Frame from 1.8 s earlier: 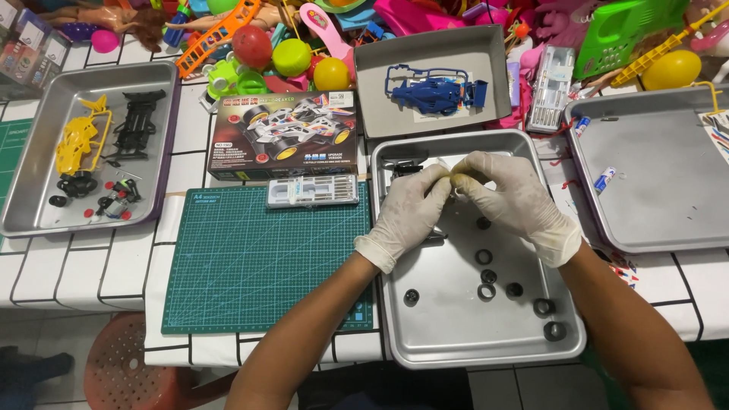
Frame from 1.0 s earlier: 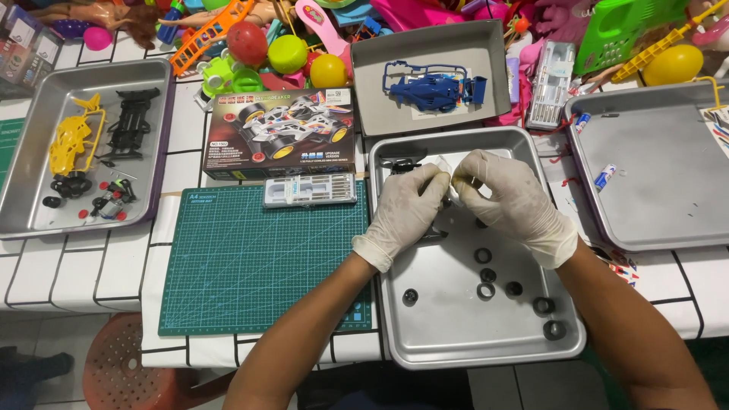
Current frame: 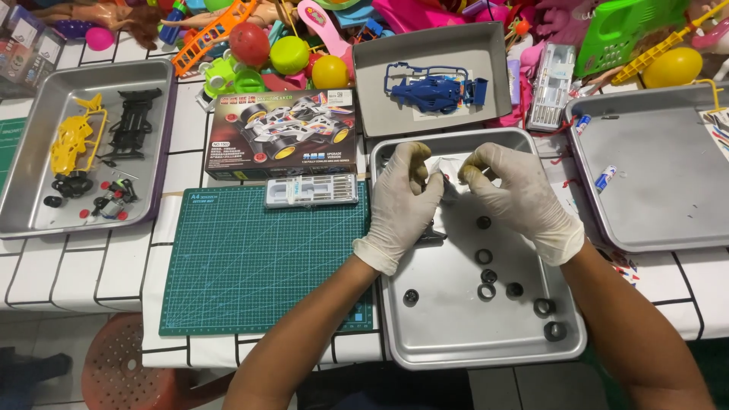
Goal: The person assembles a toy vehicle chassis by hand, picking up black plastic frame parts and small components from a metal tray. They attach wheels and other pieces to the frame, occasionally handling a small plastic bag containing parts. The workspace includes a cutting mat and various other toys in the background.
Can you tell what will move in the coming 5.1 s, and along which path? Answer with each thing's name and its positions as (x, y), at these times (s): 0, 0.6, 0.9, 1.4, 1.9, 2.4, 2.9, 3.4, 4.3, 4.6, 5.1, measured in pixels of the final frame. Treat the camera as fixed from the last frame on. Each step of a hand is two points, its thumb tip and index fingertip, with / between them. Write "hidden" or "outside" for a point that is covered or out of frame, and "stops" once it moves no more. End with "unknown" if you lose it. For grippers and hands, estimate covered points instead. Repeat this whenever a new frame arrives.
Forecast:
small clear plastic parts bag: (448, 182) (450, 192) (449, 190) (456, 174) (456, 175) (456, 177) (447, 167) (441, 178) (446, 177) (448, 184) (448, 195)
bunch of small red, black and metal components: (445, 182) (450, 178) (452, 176) (456, 173) (457, 174) (457, 177) (446, 173) (433, 180) (443, 179) (445, 186) (454, 203)
left hand: (435, 177)/(429, 157) (447, 185)/(443, 180) (440, 180)/(438, 178) (412, 165)/(416, 163) (362, 152)/(359, 145) (359, 150)/(359, 148) (407, 159)/(403, 126) (434, 191)/(434, 168) (435, 178)/(436, 167) (439, 184)/(430, 181) (436, 191)/(436, 178)
right hand: (467, 169)/(465, 168) (459, 178)/(456, 179) (453, 179)/(451, 179) (471, 165)/(471, 162) (472, 166)/(469, 160) (472, 165)/(470, 158) (475, 156)/(464, 153) (480, 147)/(474, 137) (464, 171)/(458, 170) (453, 189)/(450, 165) (452, 186)/(440, 166)

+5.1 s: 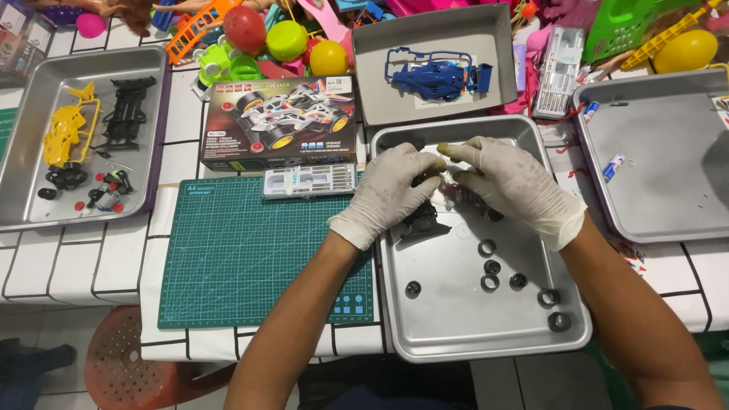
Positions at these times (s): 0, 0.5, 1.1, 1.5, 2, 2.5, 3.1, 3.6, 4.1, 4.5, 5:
small clear plastic parts bag: (451, 186) (471, 180) (511, 141) (490, 138) (453, 156) (463, 176) (458, 176) (486, 163) (565, 158) (562, 146) (551, 136)
bunch of small red, black and metal components: (458, 194) (477, 187) (510, 172) stops
left hand: (439, 181)/(439, 168) (442, 184)/(440, 167) (441, 179)/(430, 175) (451, 179)/(437, 162) (445, 181)/(441, 178) (441, 178)/(443, 176) (457, 182)/(445, 152) (427, 151)/(426, 151) (406, 141)/(405, 149) (394, 131)/(395, 140) (412, 191)/(412, 175)
right hand: (455, 177)/(444, 155) (479, 158)/(467, 150) (524, 111)/(528, 107) (502, 123)/(507, 121) (466, 154)/(464, 139) (478, 156)/(482, 146) (463, 175)/(458, 165) (490, 174)/(478, 154) (568, 149)/(567, 143) (563, 153)/(557, 144) (569, 124)/(564, 113)

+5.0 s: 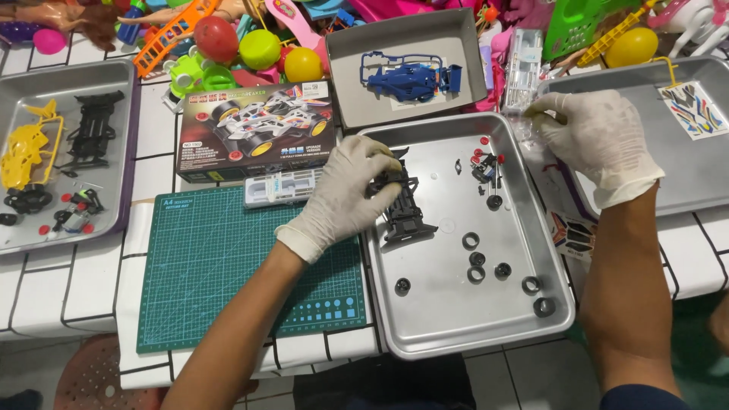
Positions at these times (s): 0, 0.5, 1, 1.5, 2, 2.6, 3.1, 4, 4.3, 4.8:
black plastic toy car chassis: (401, 199) (403, 194) (402, 195) (410, 187) (403, 176) (418, 180) (412, 188) (405, 168) (404, 167) (397, 159)
small blue clipper tool: hidden hidden hidden hidden hidden (394, 219) (394, 219) (394, 219) (394, 219) (378, 221)
left hand: (398, 188)/(397, 173) (419, 235)/(411, 190) (419, 250)/(418, 167) (418, 237)/(422, 148) (424, 224)/(401, 136) (426, 221)/(412, 145) (399, 192)/(381, 137) (392, 183)/(338, 118) (390, 183)/(373, 143) (381, 176)/(350, 131)
right hand: (539, 116)/(534, 107) (516, 113)/(501, 108) (513, 105)/(510, 102) (460, 176)/(459, 161) (459, 164)/(453, 143) (426, 198)/(413, 160) (434, 203)/(416, 169) (445, 168)/(430, 126) (444, 155)/(439, 114) (418, 236)/(386, 229)

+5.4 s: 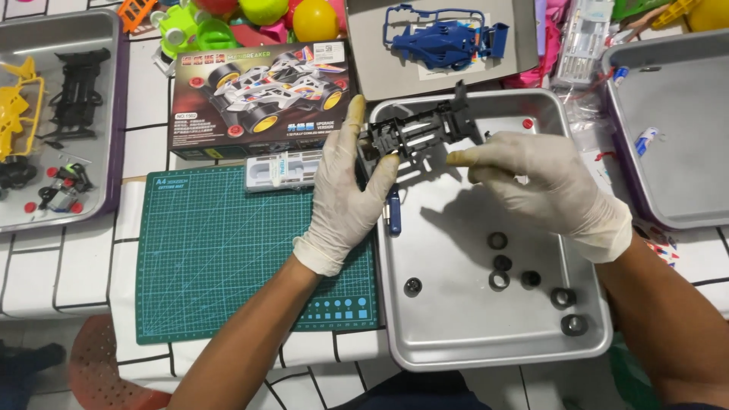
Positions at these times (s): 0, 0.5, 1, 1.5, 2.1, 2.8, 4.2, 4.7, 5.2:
black plastic toy car chassis: (419, 132) (427, 126) (444, 135) (449, 145) (452, 138) (446, 147) (436, 144) (434, 146) (430, 147)
left hand: (393, 157)/(356, 101) (402, 162)/(369, 93) (422, 175)/(401, 114) (425, 180)/(414, 123) (422, 175)/(416, 125) (400, 152)/(406, 133) (400, 160)/(415, 135) stops
right hand: (474, 170)/(454, 155) (506, 142)/(499, 118) (517, 110)/(502, 100) (487, 128)/(483, 82) (487, 122)/(483, 79) (501, 127)/(493, 88) (485, 145)/(494, 136) (479, 158)/(495, 152) (479, 158)/(494, 151)

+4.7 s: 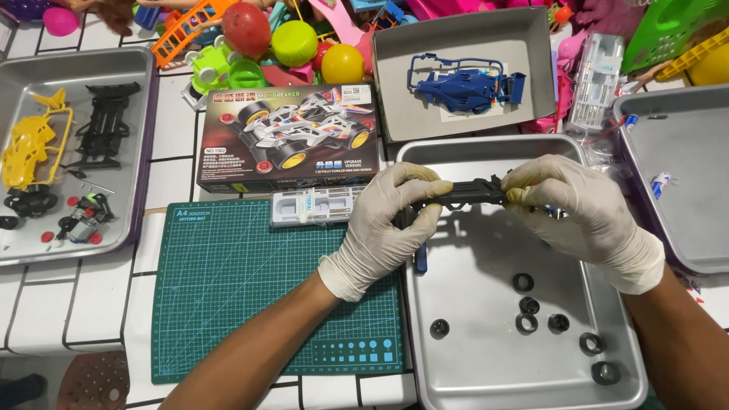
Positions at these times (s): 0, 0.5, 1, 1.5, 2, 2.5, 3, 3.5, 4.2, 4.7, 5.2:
left hand: (433, 206)/(448, 188) (437, 207)/(448, 188) (440, 207)/(442, 174) (449, 209)/(447, 184) (448, 213)/(444, 183) (444, 211)/(442, 183) (444, 206)/(449, 183) (450, 220)/(449, 187) (431, 205)/(434, 185) (427, 201)/(432, 187) (424, 204)/(436, 187)
right hand: (509, 204)/(527, 201) (507, 204)/(525, 199) (519, 191)/(539, 189) (521, 191)/(535, 177) (520, 183)/(525, 170) (519, 189)/(528, 175) (518, 187)/(532, 175) (532, 185)/(543, 170) (523, 191)/(534, 183) (528, 190)/(533, 185) (522, 194)/(525, 186)

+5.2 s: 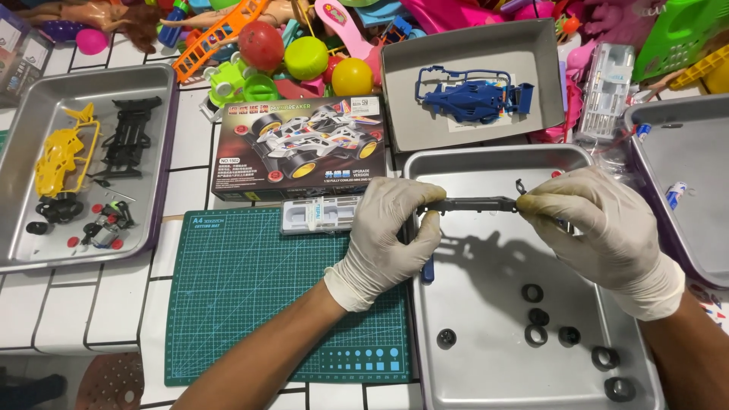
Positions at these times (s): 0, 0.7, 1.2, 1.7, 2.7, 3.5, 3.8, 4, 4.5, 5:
black plastic toy car chassis: (475, 205) (476, 204) (481, 198) (482, 200) (488, 201) (434, 163) (456, 187) (463, 197) (468, 197) (434, 175)
left hand: (430, 213)/(441, 197) (431, 212)/(442, 195) (442, 210)/(446, 188) (442, 209)/(444, 192) (444, 203)/(445, 192) (429, 200)/(417, 153) (450, 225)/(451, 172) (454, 233)/(453, 188) (458, 213)/(452, 190) (432, 193)/(415, 160)
right hand: (529, 204)/(530, 196) (528, 201)/(534, 192) (532, 199)/(540, 186) (530, 197)/(543, 185) (532, 197)/(550, 170) (525, 198)/(520, 174) (506, 245)/(497, 190) (503, 232)/(496, 209) (500, 214)/(499, 199) (520, 248)/(518, 228)

